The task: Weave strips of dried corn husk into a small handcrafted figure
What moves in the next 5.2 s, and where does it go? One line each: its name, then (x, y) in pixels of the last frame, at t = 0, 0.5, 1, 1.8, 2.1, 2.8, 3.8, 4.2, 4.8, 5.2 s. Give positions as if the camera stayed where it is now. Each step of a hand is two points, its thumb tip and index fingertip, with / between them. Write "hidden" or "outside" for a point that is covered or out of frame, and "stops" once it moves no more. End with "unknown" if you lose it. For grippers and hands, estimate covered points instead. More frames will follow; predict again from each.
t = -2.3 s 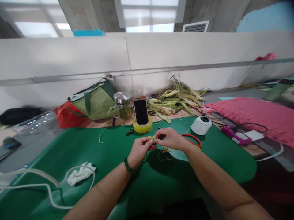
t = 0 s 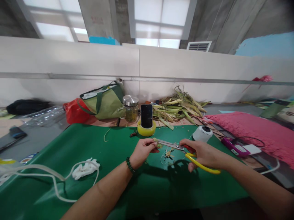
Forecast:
scissors with red and yellow handles: (187, 152) (188, 153) (186, 136) (188, 142) stops
pale green woven husk figure: (157, 144) (157, 144) (155, 139) (154, 138) (155, 140) (154, 141) (153, 143) (152, 144) (147, 135) (151, 133)
left hand: (162, 144)/(160, 146) (161, 144)/(159, 146) (158, 138)/(156, 138) (158, 138)/(154, 136) (160, 140)/(156, 138) (160, 140)/(155, 142) (159, 146)/(159, 142) (159, 149)/(160, 141) (153, 138)/(149, 129) (155, 140)/(150, 130)
right hand: (186, 171)/(180, 148) (183, 166)/(180, 151) (189, 140)/(185, 133) (155, 136)/(155, 140) (156, 138)/(157, 141) (158, 140)/(159, 143) (155, 149)/(163, 154) (155, 144)/(161, 152) (157, 141)/(155, 146) (153, 144)/(154, 149)

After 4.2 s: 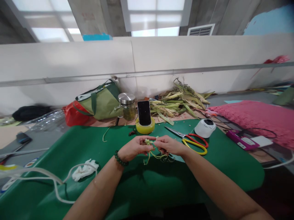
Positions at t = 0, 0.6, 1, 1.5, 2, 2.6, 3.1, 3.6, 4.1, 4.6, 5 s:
pale green woven husk figure: (148, 142) (143, 134) (147, 132) (148, 134) (146, 132) (154, 136) (158, 138) (158, 133) (156, 136) stops
left hand: (155, 148)/(157, 139) (150, 136)/(146, 127) (152, 138)/(147, 127) (152, 139)/(149, 136) (151, 137)/(147, 134) (160, 145)/(153, 135) (158, 148)/(156, 140) (154, 139)/(152, 137) (160, 149)/(154, 145) (158, 151)/(155, 143) (160, 151)/(155, 144)
right hand: (152, 143)/(159, 150) (154, 139)/(152, 144) (149, 142)/(152, 147) (154, 141)/(156, 142) (163, 130)/(165, 134) (152, 142)/(158, 142) (157, 144)/(162, 143) (156, 138)/(162, 139) (154, 141)/(158, 142) (155, 144)/(157, 142) (155, 144)/(156, 142)

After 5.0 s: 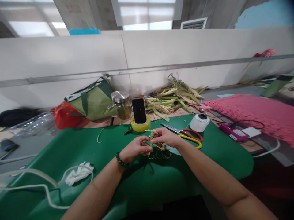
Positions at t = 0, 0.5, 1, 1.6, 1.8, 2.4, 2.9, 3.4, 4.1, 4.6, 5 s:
left hand: (156, 149)/(151, 142) (154, 146)/(151, 141) (155, 146)/(151, 141) (156, 147)/(151, 141) (155, 149)/(151, 143) (154, 145)/(149, 141) (155, 146)/(150, 140) (154, 146)/(150, 139) (152, 144)/(148, 137) (148, 151)/(152, 145) (155, 143)/(151, 144)
right hand: (151, 142)/(152, 140) (153, 143)/(152, 140) (152, 143)/(151, 138) (152, 143)/(151, 138) (153, 144)/(149, 136) (152, 144)/(147, 134) (151, 143)/(148, 133) (151, 143)/(148, 133) (149, 145)/(147, 128) (156, 145)/(145, 131) (152, 147)/(143, 131)

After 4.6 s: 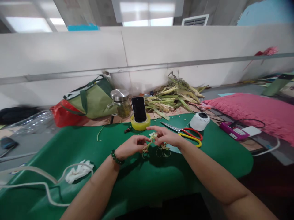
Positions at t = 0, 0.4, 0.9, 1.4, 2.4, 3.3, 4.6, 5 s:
pale green woven husk figure: (153, 137) (150, 136) (144, 135) (142, 134) (143, 133) (140, 134) (140, 137) (142, 142)
left hand: (148, 149)/(152, 143) (155, 142)/(151, 143) (152, 141)/(148, 139) (151, 139)/(146, 138) (150, 140)/(148, 135) (151, 142)/(148, 137) (150, 146)/(151, 139) (151, 152)/(150, 148)
right hand: (156, 144)/(145, 129) (151, 146)/(143, 129) (152, 137)/(148, 126) (160, 122)/(156, 121) (150, 142)/(147, 133) (150, 142)/(145, 135) (151, 146)/(150, 143) (153, 142)/(155, 145)

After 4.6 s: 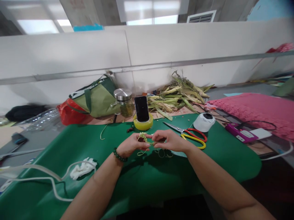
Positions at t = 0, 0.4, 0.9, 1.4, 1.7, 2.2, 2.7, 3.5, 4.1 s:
pale green woven husk figure: (142, 137) (145, 142) (153, 141) (152, 142) (153, 141) (153, 141) (151, 138) (152, 134) (144, 130)
left hand: (152, 146)/(153, 139) (153, 152)/(152, 148) (158, 150)/(154, 152) (158, 149)/(154, 153) (156, 146)/(153, 151) (158, 148)/(152, 153) (157, 143)/(151, 148) (149, 132)/(145, 135) (150, 133)/(145, 134)
right hand: (154, 146)/(152, 143) (155, 143)/(158, 145) (152, 140)/(152, 137) (151, 141)/(152, 137) (153, 142)/(155, 141) (153, 145)/(153, 143) (152, 132)/(154, 136) (152, 134)/(156, 136) (154, 132)/(156, 134)

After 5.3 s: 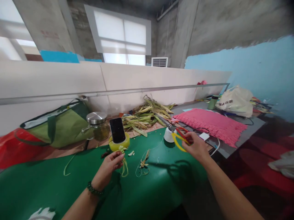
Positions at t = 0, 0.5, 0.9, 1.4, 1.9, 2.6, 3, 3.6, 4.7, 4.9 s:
scissors with red and yellow handles: (175, 131) (177, 153) (178, 153) (181, 156) stops
pale green woven husk figure: (122, 151) (128, 153) (147, 139) (133, 145) (130, 142) (135, 144) stops
tan woven husk figure with looped strands: (143, 164) (143, 164) (143, 164) (143, 164) (154, 158) (145, 141) (141, 140) stops
left hand: (127, 154)/(123, 156) (132, 156)/(127, 159) (152, 138)/(148, 140) (138, 146)/(133, 148) (135, 144)/(131, 147) (142, 145)/(136, 149) (142, 144)/(137, 145) (141, 146)/(138, 147) stops
right hand: (182, 140)/(184, 137) (188, 160)/(187, 160) (187, 162)/(187, 162) (165, 154)/(159, 157) (159, 162)/(161, 164) (144, 145)/(147, 147) (139, 144)/(142, 146) (139, 146)/(141, 147) (138, 150)/(141, 148) (137, 150)/(141, 149)

